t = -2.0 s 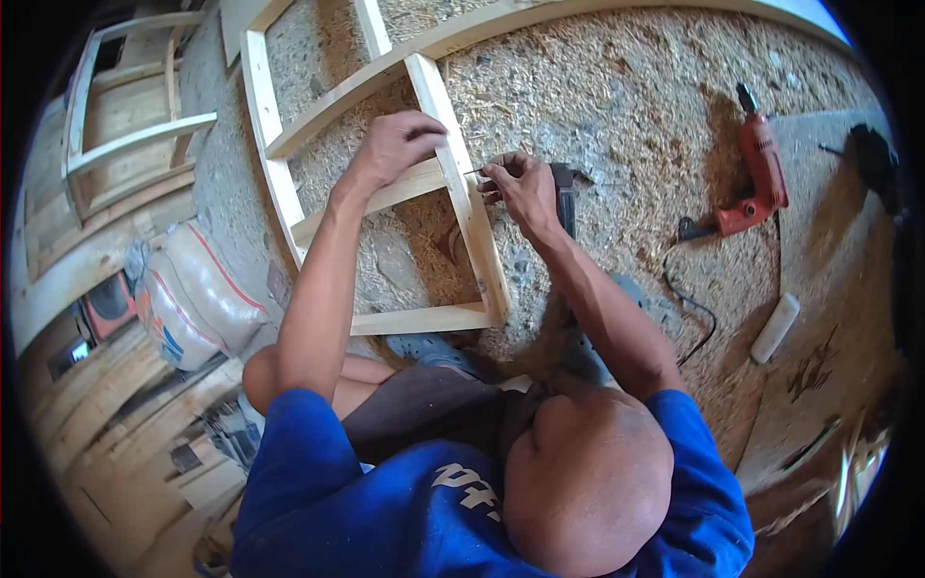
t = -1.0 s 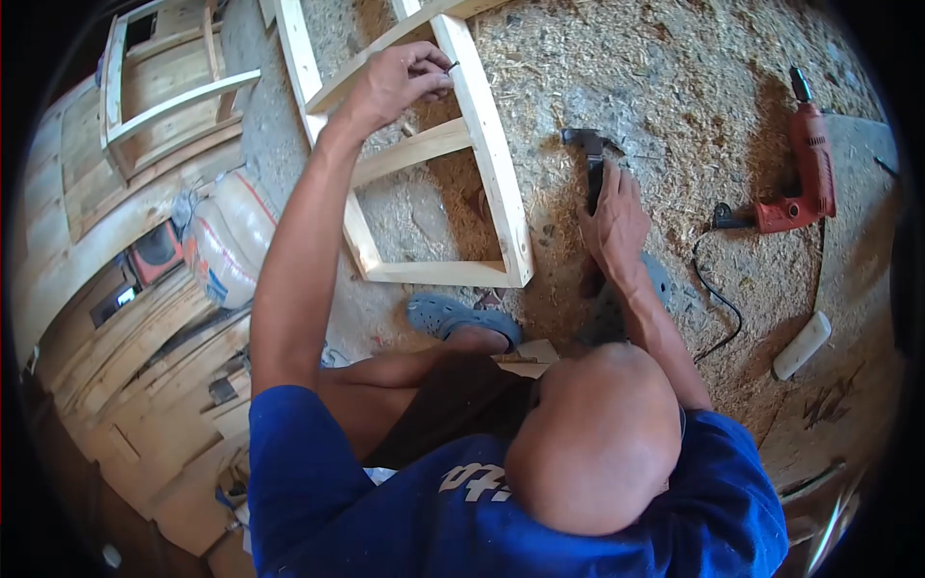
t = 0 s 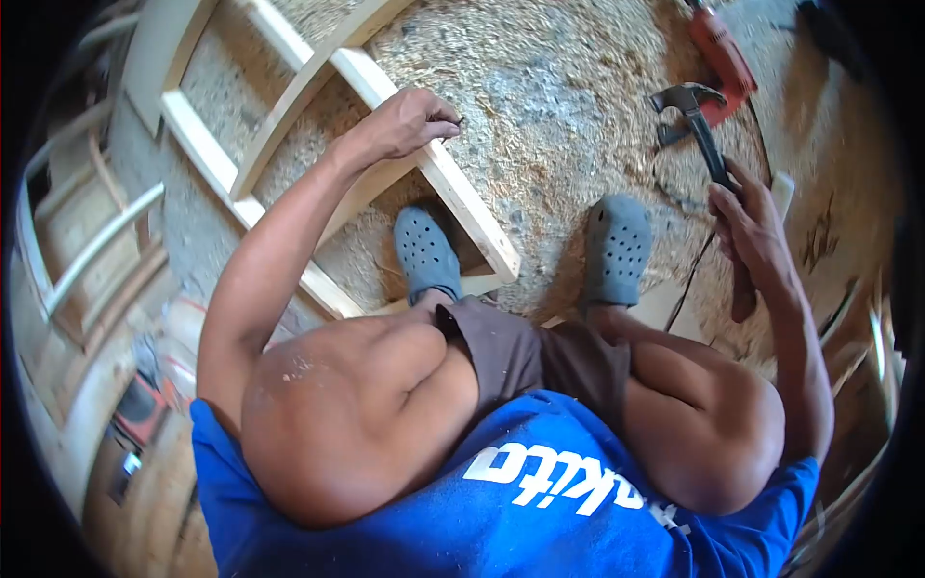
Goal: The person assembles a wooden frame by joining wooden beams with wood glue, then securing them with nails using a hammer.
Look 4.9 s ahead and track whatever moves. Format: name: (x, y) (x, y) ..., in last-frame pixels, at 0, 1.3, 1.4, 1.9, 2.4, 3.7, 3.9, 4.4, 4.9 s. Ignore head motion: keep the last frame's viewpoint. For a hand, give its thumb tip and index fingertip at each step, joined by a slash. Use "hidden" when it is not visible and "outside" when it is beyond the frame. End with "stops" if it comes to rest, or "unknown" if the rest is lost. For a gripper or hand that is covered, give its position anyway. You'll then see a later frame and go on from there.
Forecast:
claw hammer with red and black handle: (718, 176) (573, 146) (546, 157) (536, 175) (494, 197) (641, 148) (563, 189) (505, 193) (514, 210)
short wooden cross beam: (361, 194) (361, 194) (361, 194) (361, 194) (349, 192) (300, 214) (300, 214) (352, 196) (356, 199)
steel nail: (458, 123) (459, 129) (459, 131) (459, 133) hidden (451, 139) (450, 140) (443, 147) (443, 147)
left hand: (458, 131)/(453, 127) (446, 133)/(442, 132) (446, 133)/(442, 131) (442, 136)/(439, 136) (392, 188)/(374, 164) (440, 135)/(441, 140) (440, 139)/(441, 140) (401, 184)/(389, 176) (405, 185)/(387, 179)
right hand: (712, 188)/(711, 162) (548, 143)/(557, 126) (523, 156)/(534, 139) (521, 179)/(522, 166) (510, 186)/(525, 167) (600, 135)/(603, 131) (539, 183)/(549, 166) (484, 194)/(501, 163) (486, 211)/(500, 196)

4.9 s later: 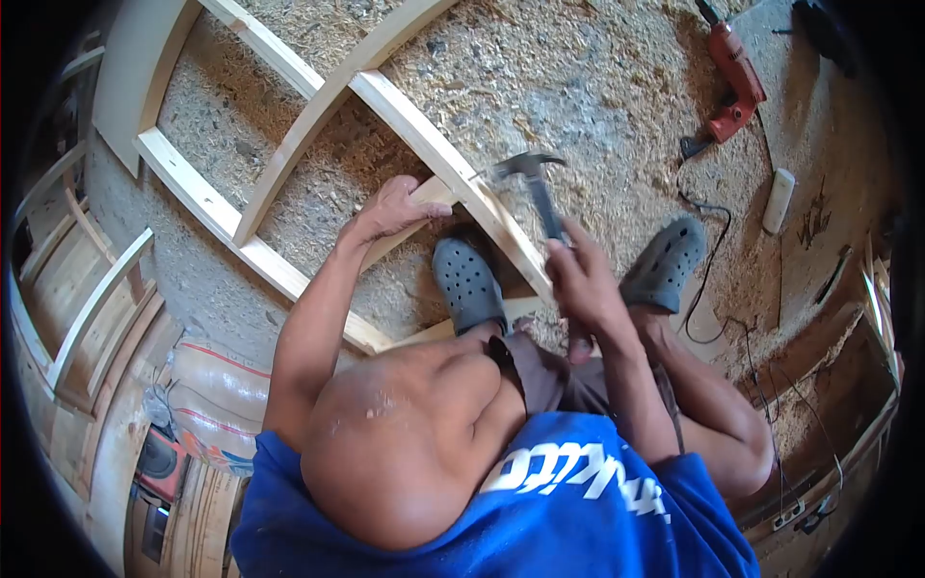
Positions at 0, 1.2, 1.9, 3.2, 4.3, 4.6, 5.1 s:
claw hammer with red and black handle: (554, 231) (597, 257) (563, 229) (581, 201) stops
short wooden cross beam: (393, 236) (393, 236) (392, 235) (376, 240) hidden hidden (364, 235)
left hand: (446, 217)/(418, 208) (445, 214)/(428, 199) (443, 216)/(424, 200) (427, 188)/(412, 199) (501, 102)/(489, 96) (520, 82)/(510, 74) (445, 151)/(427, 143)
right hand: (551, 247)/(553, 225) (589, 240)/(593, 216) (551, 236)/(553, 213) (784, 264)/(781, 257) (830, 222)/(830, 218) (831, 215)/(834, 213) (837, 171)/(838, 167)

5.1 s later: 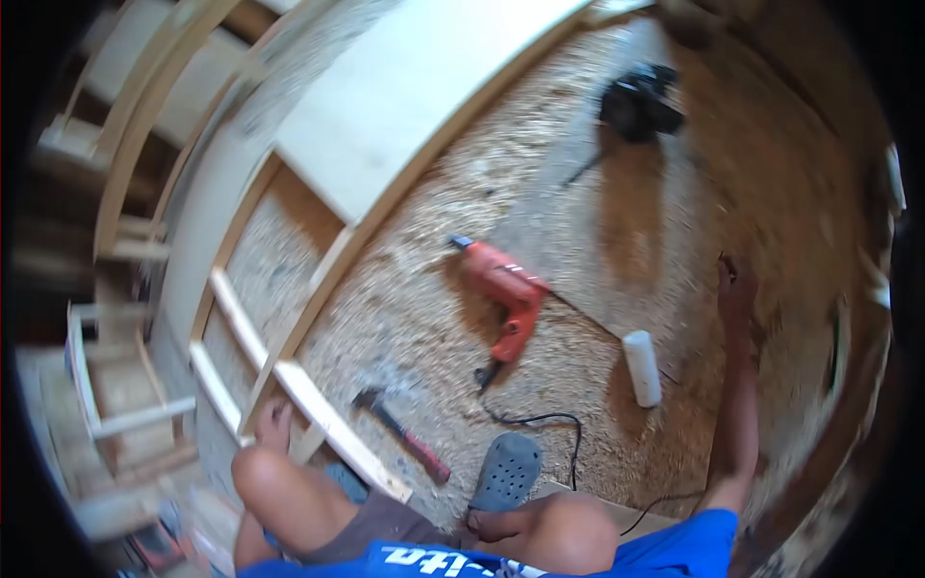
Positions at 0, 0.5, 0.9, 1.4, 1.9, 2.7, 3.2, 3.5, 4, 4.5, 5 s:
claw hammer with red and black handle: (402, 435) (402, 435) (378, 429) (295, 439) (232, 442) (234, 512) (234, 512) (234, 512) (234, 512) (225, 471) (217, 443)
short wooden cross beam: (306, 445) (306, 445) (307, 455) (321, 443) (321, 443) (302, 458) (301, 465) (300, 461) (292, 469) (302, 461) (303, 459)
left hand: (289, 409)/(285, 404) (309, 384)/(319, 373) (278, 444)/(286, 440) (304, 517)/(307, 518) (301, 518)/(306, 520) (306, 522)/(310, 525) (306, 522)/(310, 525) (305, 522)/(309, 525) (305, 521)/(310, 524) (289, 518)/(283, 515) (309, 464)/(302, 446)
right hand: (722, 265)/(724, 258) (311, 399)/(316, 397) (342, 438)/(351, 418) (340, 437)/(336, 410) (245, 421)/(247, 410) (278, 487)/(284, 477) (280, 485)/(285, 474) (287, 490)/(298, 472) (288, 491)/(291, 477) (281, 441)/(275, 436) (261, 413)/(258, 402)

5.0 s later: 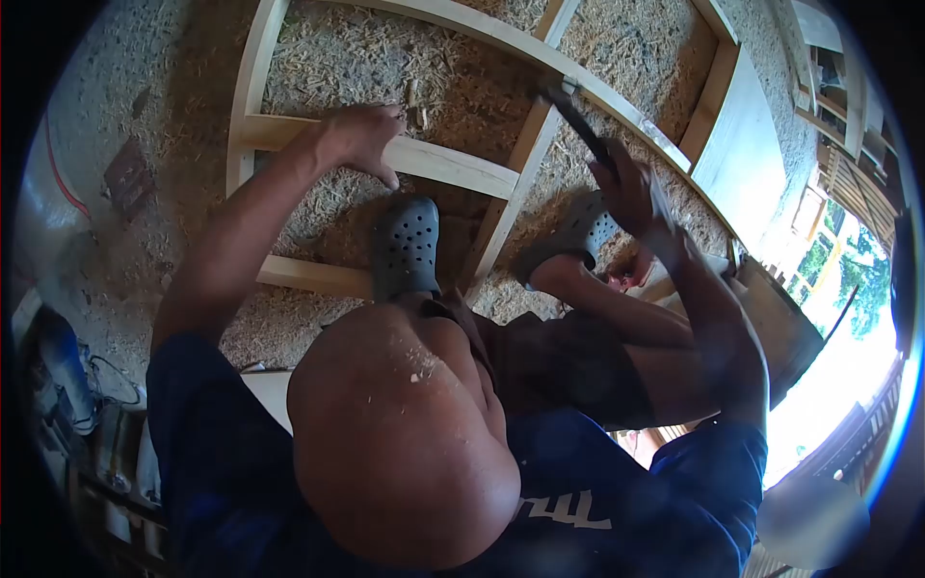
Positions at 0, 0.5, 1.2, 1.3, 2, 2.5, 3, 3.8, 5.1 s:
claw hammer with red and black handle: (598, 152) (570, 235) (563, 238) (541, 238) (482, 202) (493, 190) (477, 202) hidden hidden
short wooden cross beam: (383, 150) (391, 153) (382, 151) (375, 149) (360, 153) (358, 150) (353, 155) (343, 146) (343, 146)
left hand: (390, 171)/(393, 128) (384, 181)/(374, 152) (385, 177)/(377, 148) (405, 179)/(396, 125) (242, 124)/(255, 125) (241, 131)/(242, 134) (229, 143)/(231, 144) (208, 219)/(210, 227) (121, 313)/(122, 314)
right hand: (595, 166)/(598, 144) (566, 241)/(564, 229) (559, 246)/(556, 233) (550, 242)/(549, 228) (535, 193)/(532, 177) (542, 185)/(541, 167) (538, 174)/(534, 154) unknown

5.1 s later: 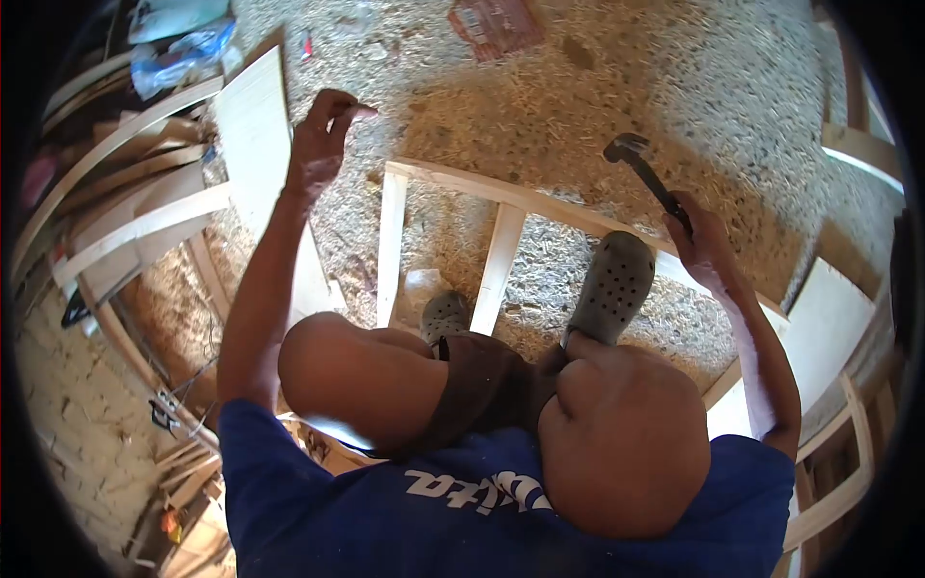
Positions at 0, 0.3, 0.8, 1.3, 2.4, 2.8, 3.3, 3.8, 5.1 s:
claw hammer with red and black handle: (668, 201) (680, 166) (687, 190) (657, 153) (681, 50) (601, 137) (633, 89) (667, 38) (660, 92)
steel nail: hidden (406, 80) (532, 185) stops
left hand: (358, 108)/(355, 101) (412, 84)/(411, 78) (536, 168)/(530, 168) (532, 171)/(527, 172) (492, 157)/(488, 158) (527, 235)/(502, 224) (521, 232)/(501, 226) (521, 231)/(500, 221) (515, 206)/(512, 205)
right hand: (667, 219)/(670, 199) (683, 181)/(682, 163) (689, 207)/(690, 189) (653, 163)/(654, 146) (668, 36)/(667, 33) (592, 135)/(598, 141) (626, 75)/(631, 102) (659, 20)/(659, 52) (656, 95)/(657, 89)

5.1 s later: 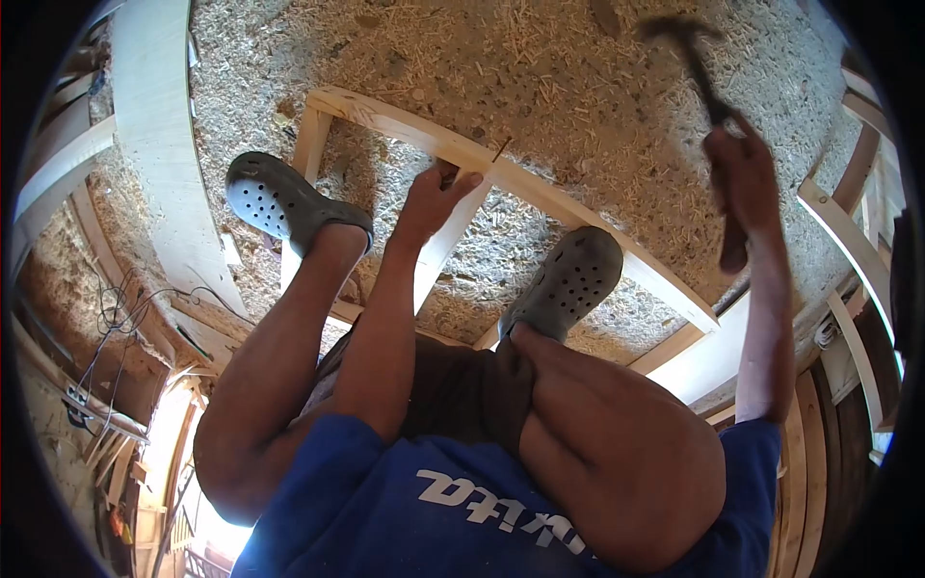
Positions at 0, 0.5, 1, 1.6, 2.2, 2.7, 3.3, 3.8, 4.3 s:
claw hammer with red and black handle: (720, 123) (671, 126) (747, 100) (745, 121) (579, 202) (610, 180) (597, 193) (657, 167) (646, 178)
steel nail: hidden hidden hidden hidden hidden hidden hidden (415, 185) (468, 129)
left hand: (481, 176)/(472, 169) (478, 174)/(477, 165) (478, 174)/(478, 167) (477, 175)/(478, 167) (493, 213)/(462, 185) (484, 208)/(457, 184) (487, 209)/(458, 183) (412, 186)/(410, 178) (473, 117)/(470, 100)
right hand: (720, 129)/(712, 113) (679, 133)/(672, 129) (737, 100)/(721, 120) (708, 132)/(704, 126) (616, 194)/(617, 176) (632, 167)/(629, 172) (617, 165)/(612, 142) (651, 176)/(652, 149) (636, 193)/(642, 157)

